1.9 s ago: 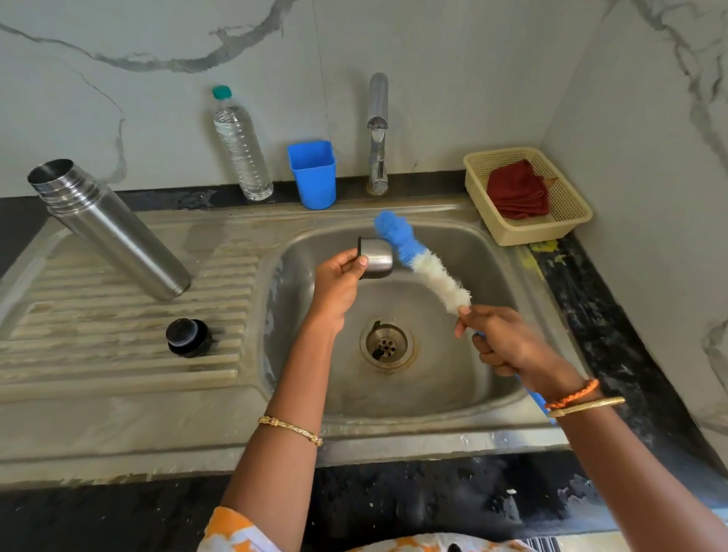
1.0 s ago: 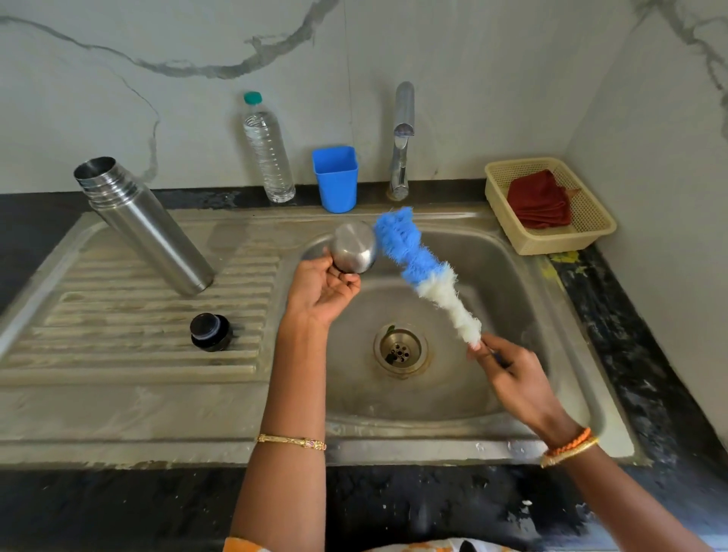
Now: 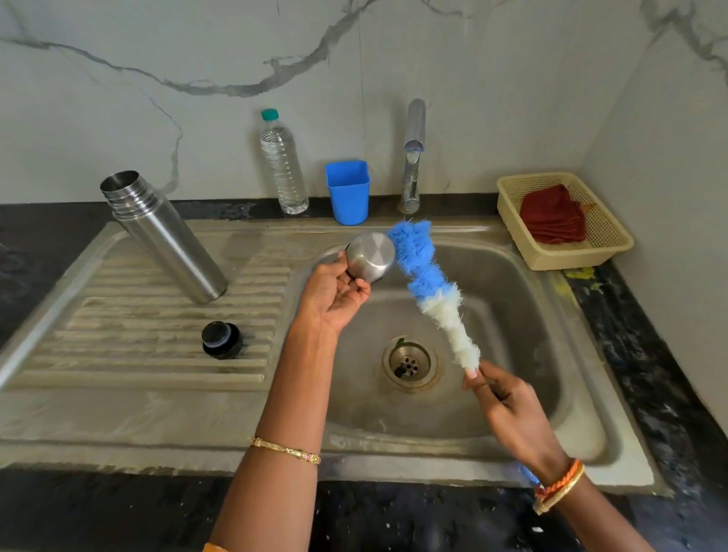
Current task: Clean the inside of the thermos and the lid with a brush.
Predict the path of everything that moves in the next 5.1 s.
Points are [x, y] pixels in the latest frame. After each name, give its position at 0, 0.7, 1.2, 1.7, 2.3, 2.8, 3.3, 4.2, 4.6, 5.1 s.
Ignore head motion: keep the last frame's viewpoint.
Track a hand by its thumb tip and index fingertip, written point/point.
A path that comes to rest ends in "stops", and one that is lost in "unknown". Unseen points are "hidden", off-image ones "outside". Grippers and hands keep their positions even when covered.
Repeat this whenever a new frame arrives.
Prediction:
blue and white bottle brush: [446, 315] [391, 298] [366, 309] [395, 344] [463, 309] [483, 310] [457, 327] [426, 330] [388, 322] [375, 279]
steel thermos cup lid: [370, 256] [257, 278] [251, 283] stops
black thermos stopper: [222, 339] [222, 339] [200, 333] [318, 296] [410, 274] [412, 256] [387, 268] [233, 334] [227, 329] [224, 328]
left hand: [351, 260]/[352, 252] [252, 291]/[261, 288] [242, 345]/[218, 322] [332, 274]/[354, 277] [399, 256]/[415, 263] [411, 243]/[408, 239] [376, 255]/[386, 258] [252, 342]/[226, 313] [248, 336]/[220, 310] [264, 310]/[234, 279]
right hand: [469, 368]/[468, 393] [414, 326]/[413, 356] [393, 336]/[390, 364] [428, 407]/[422, 430] [480, 355]/[485, 384] [505, 355]/[498, 377] [482, 373]/[484, 398] [452, 357]/[449, 385] [429, 362]/[409, 381] [404, 318]/[399, 322]

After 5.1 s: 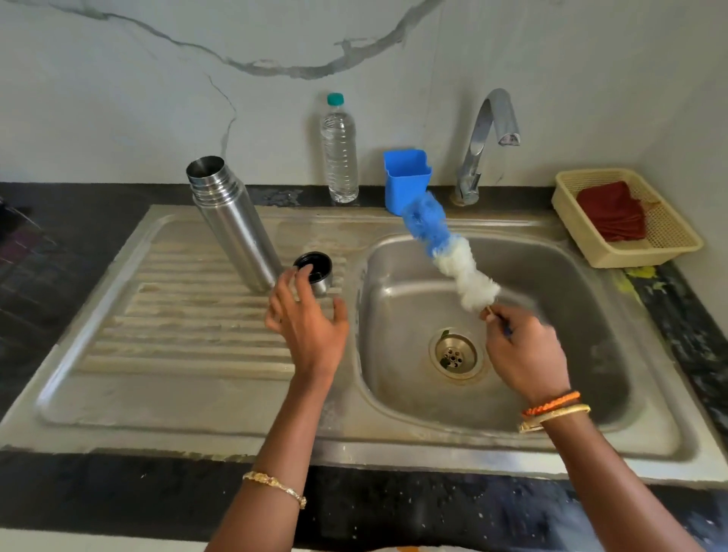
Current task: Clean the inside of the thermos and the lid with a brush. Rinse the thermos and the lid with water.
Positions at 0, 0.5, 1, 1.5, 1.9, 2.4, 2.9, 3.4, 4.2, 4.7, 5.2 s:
blue and white bottle brush: [466, 275] [458, 104] [434, 104] [425, 125] [421, 135] [431, 118] stops
stainless steel thermos: [237, 229] [237, 229] [237, 229] [237, 229] [237, 229] [237, 229] [235, 218] [359, 134] [450, 260] [456, 261] [463, 279]
chrome tap handle: [472, 184] [472, 184] [472, 184] [472, 184] [472, 184] [472, 184] [472, 184] [472, 184] [473, 187] [457, 188] [459, 188]
left hand: [338, 302]/[309, 270] [385, 223]/[375, 206] [416, 205]/[388, 180] [407, 199]/[393, 177] [411, 203]/[390, 184] [326, 194]/[313, 181] [270, 222]/[220, 214] [386, 176]/[340, 137] [469, 275]/[447, 241] [478, 278]/[457, 247] [489, 271]/[451, 261]
right hand: [494, 315]/[484, 319] [492, 76]/[494, 77] [445, 43]/[453, 42] [431, 77]/[435, 85] [438, 74]/[429, 76] [403, 178]/[404, 186] [364, 235]/[360, 236] [334, 142]/[366, 118] [473, 176]/[463, 187] [461, 192]/[467, 206] [453, 237]/[457, 223]

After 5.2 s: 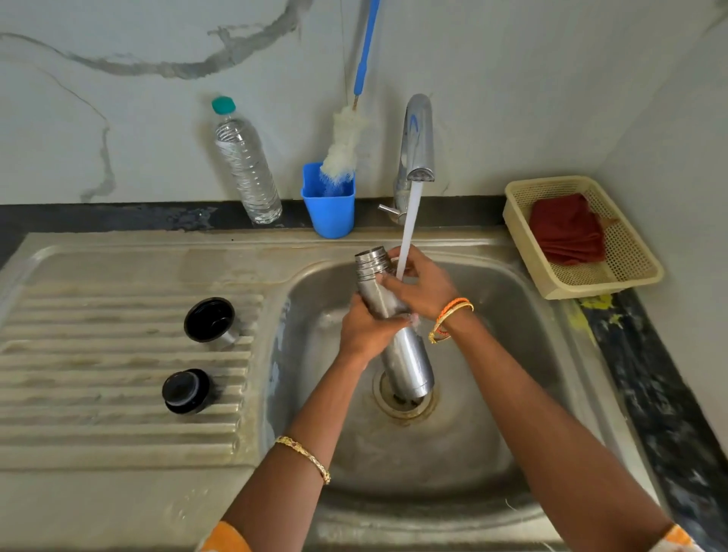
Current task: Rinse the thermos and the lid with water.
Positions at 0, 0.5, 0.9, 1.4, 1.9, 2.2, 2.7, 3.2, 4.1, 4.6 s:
stainless steel thermos: [394, 323] [396, 319] [382, 311] [397, 308] [407, 332] [426, 339] [399, 305] [391, 311] [387, 337] [412, 306]
left hand: [420, 317]/[384, 296] [399, 302]/[384, 306] [393, 304]/[374, 298] [395, 313]/[391, 308] [403, 315]/[394, 291] [426, 307]/[422, 282] [410, 317]/[391, 273] [393, 344]/[375, 301] [376, 321]/[382, 335] [360, 342]/[371, 342]
right hand: [379, 275]/[387, 255] [403, 296]/[394, 295] [393, 287]/[380, 281] [391, 330]/[391, 279] [403, 360]/[410, 303] [413, 349]/[428, 298] [382, 326]/[404, 282] [375, 316]/[399, 281] [398, 292]/[402, 310] [393, 315]/[424, 284]

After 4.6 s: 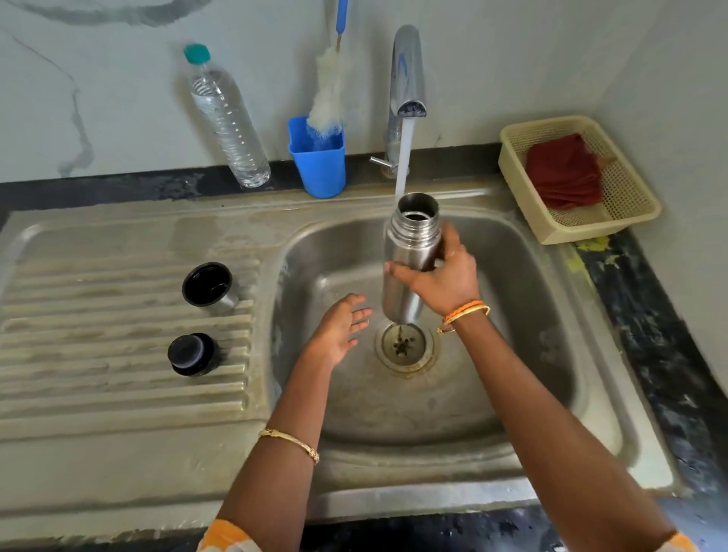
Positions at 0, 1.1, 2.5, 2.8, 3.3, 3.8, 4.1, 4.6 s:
stainless steel thermos: [409, 257] [405, 252] [395, 270] [403, 263] [398, 285] [366, 341] [373, 325] [373, 321]
left hand: [360, 298]/[371, 299] [367, 226]/[386, 242] [390, 154]/[388, 154] [364, 206]/[365, 197] [385, 303]/[385, 268] [393, 312]/[374, 325] [391, 287]/[385, 305] [387, 284]/[385, 307]
right hand: [392, 267]/[421, 234] [432, 264]/[413, 267] [373, 276]/[399, 236] [379, 277]/[410, 233] [393, 272]/[417, 240] [365, 284]/[374, 293] [356, 271]/[365, 294] [356, 264]/[362, 290]

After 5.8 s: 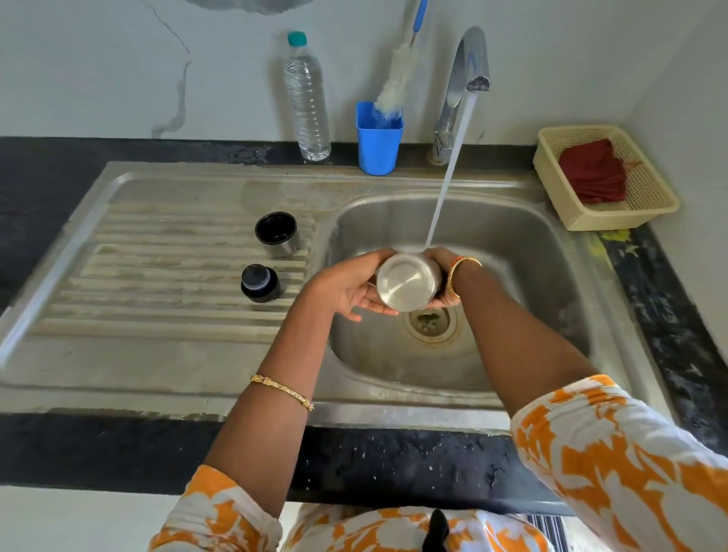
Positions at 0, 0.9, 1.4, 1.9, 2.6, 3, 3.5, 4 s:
black thermos stopper: [259, 282] [259, 282] [259, 282] [259, 282] [259, 282] [259, 282] [379, 223] [428, 210]
stainless steel thermos: [409, 281] [387, 222] [390, 220] [231, 138] [163, 193] [168, 205] stops
left hand: [406, 252]/[403, 285] [412, 240]/[382, 208] [417, 241]/[384, 205] [265, 228]/[219, 180] [242, 292]/[225, 267] [289, 282]/[246, 250] [391, 212]/[373, 214] [430, 199]/[430, 209]
right hand: [412, 258]/[412, 279] [430, 138]/[442, 147] [468, 184]/[468, 180] [188, 146]/[230, 97] [128, 205]/[156, 159] [185, 204]/[201, 179] [436, 176]/[435, 183] [450, 129]/[441, 138]

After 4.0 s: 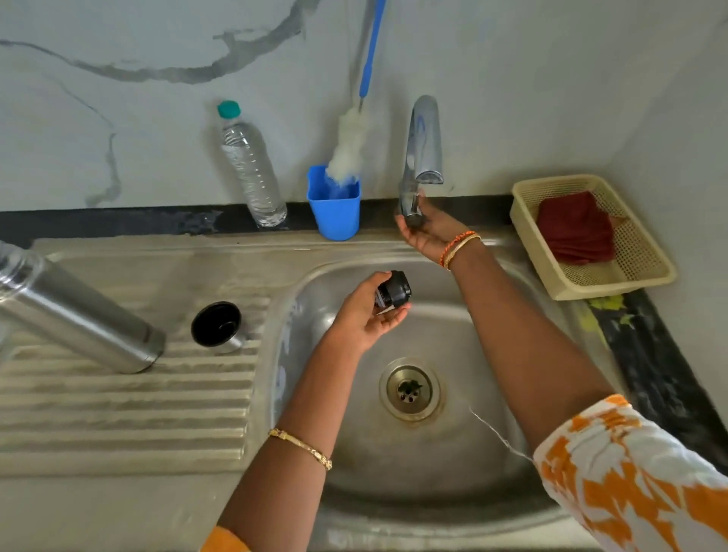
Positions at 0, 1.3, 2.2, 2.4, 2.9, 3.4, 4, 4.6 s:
black thermos stopper: [392, 290] [401, 299] [403, 292] [400, 289] [411, 301] [409, 300] [446, 329] hidden
left hand: [395, 277]/[397, 285] [389, 279]/[406, 287] [386, 312]/[387, 294] [386, 310]/[392, 292] [393, 290]/[394, 288] [371, 306]/[382, 304] [383, 312]/[388, 310] [380, 283]/[386, 280]
right hand: [413, 192]/[405, 201] [415, 281]/[405, 278] [393, 306]/[384, 283] [394, 308]/[392, 269] [414, 288]/[399, 291] [387, 302]/[386, 286] [424, 315]/[429, 311] [408, 195]/[431, 198]

